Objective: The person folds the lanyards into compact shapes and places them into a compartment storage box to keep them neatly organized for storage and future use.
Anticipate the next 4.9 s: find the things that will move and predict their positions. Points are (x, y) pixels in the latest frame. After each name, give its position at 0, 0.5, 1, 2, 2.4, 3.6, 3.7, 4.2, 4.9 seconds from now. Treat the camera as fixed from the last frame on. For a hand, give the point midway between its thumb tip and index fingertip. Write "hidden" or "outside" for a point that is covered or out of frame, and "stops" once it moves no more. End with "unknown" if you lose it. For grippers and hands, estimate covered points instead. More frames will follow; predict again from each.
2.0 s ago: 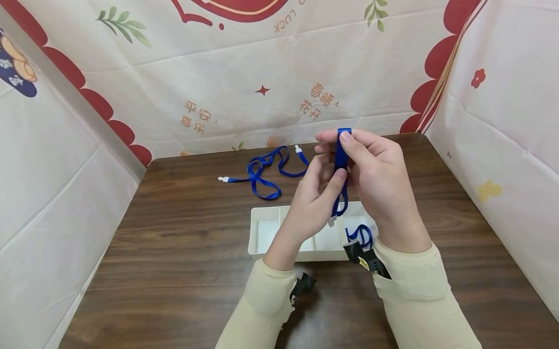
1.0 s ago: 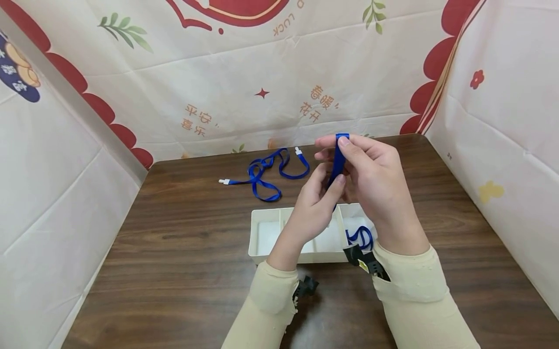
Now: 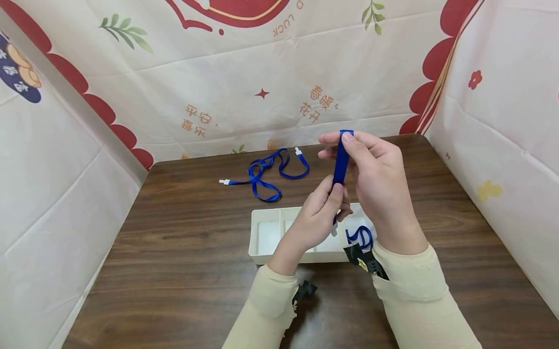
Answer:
blue lanyard with white clip: (340, 174) (340, 175) (319, 173) (296, 180) (294, 182) (292, 179) (292, 179) (292, 174) (291, 170)
left hand: (354, 192) (353, 196) (336, 186) (295, 161) (292, 161) (292, 160) (292, 160) (297, 157) (299, 153)
right hand: (343, 136) (348, 133) (342, 136) (331, 177) (326, 208) (320, 207) (320, 208) (325, 202) (321, 203)

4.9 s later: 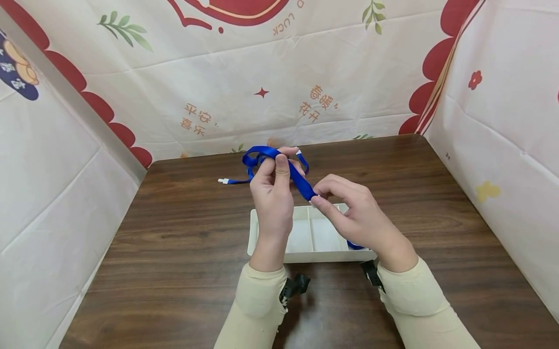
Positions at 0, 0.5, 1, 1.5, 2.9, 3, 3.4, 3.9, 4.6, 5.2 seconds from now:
blue lanyard with white clip: (291, 170) (292, 169) (294, 170) (293, 175) (277, 176) (277, 176) (276, 175) (273, 174) (291, 173) (275, 170)
left hand: (299, 153) (301, 153) (304, 154) (301, 157) (279, 159) (277, 158) (277, 157) (273, 154) (296, 159) (277, 153)
right hand: (320, 203) (320, 199) (318, 198) (320, 210) (325, 200) (324, 203) (316, 210) (316, 211) (358, 187) (324, 213)

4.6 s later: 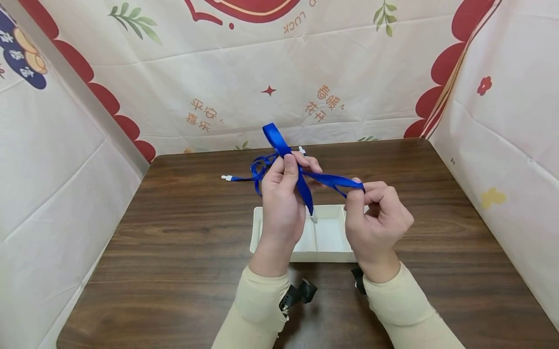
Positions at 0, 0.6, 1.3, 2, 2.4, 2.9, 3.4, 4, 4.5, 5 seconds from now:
blue lanyard with white clip: (299, 172) (283, 168) (293, 171) (283, 167) (283, 168) (284, 170) (292, 172) (287, 169) (284, 166) (283, 163)
left hand: (305, 157) (286, 151) (296, 154) (286, 150) (285, 151) (291, 151) (298, 152) (295, 148) (290, 143) (291, 139)
right hand: (366, 188) (331, 212) (349, 188) (329, 210) (333, 204) (326, 207) (312, 213) (309, 220) stops

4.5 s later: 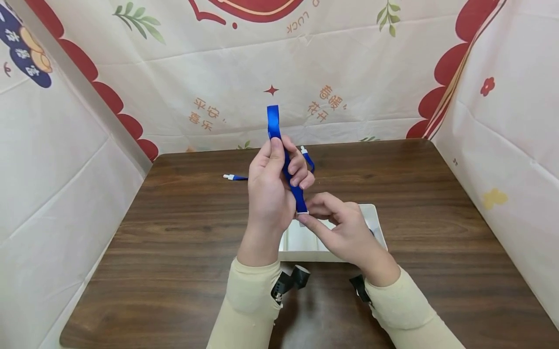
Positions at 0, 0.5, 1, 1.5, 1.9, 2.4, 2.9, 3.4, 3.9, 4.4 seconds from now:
blue lanyard with white clip: (286, 165) (286, 163) (289, 159) (290, 175) (290, 170) (290, 179) (302, 173) (302, 173) (302, 175) (303, 179)
left hand: (293, 142) (294, 138) (298, 132) (290, 118) (289, 122) (295, 125) (309, 134) (307, 141) (306, 141) (310, 147)
right hand: (307, 213) (309, 216) (311, 217) (306, 221) (303, 225) (306, 225) (320, 227) (324, 226) (326, 225) (322, 234)

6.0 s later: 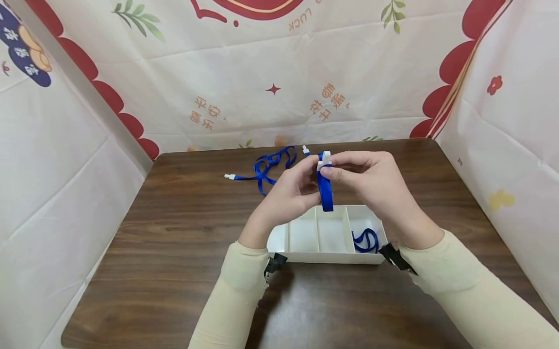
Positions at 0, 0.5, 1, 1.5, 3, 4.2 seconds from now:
left hand: (339, 180) (337, 173) (334, 172) (326, 176) (333, 188) (342, 191)
right hand: (331, 165) (331, 168) (328, 176) (335, 166) (347, 155) (340, 160)

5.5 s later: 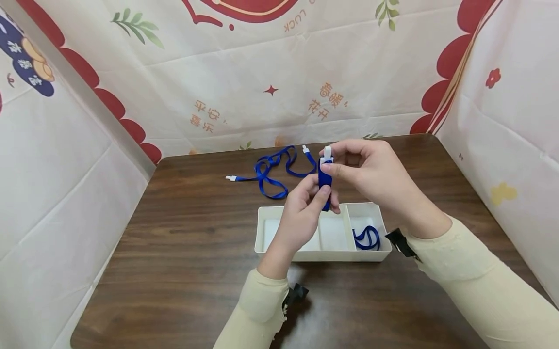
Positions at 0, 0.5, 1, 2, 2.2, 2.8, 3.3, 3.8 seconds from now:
blue lanyard with white clip: (326, 177) (322, 187) (314, 193) (321, 187) (324, 185) (325, 189) (331, 215) (335, 235)
left hand: (341, 185) (332, 189) (319, 186) (322, 183) (327, 186) (328, 192) (303, 228) unknown
right hand: (331, 163) (332, 183) (330, 200) (331, 190) (334, 188) (335, 188) (348, 225) (346, 233)

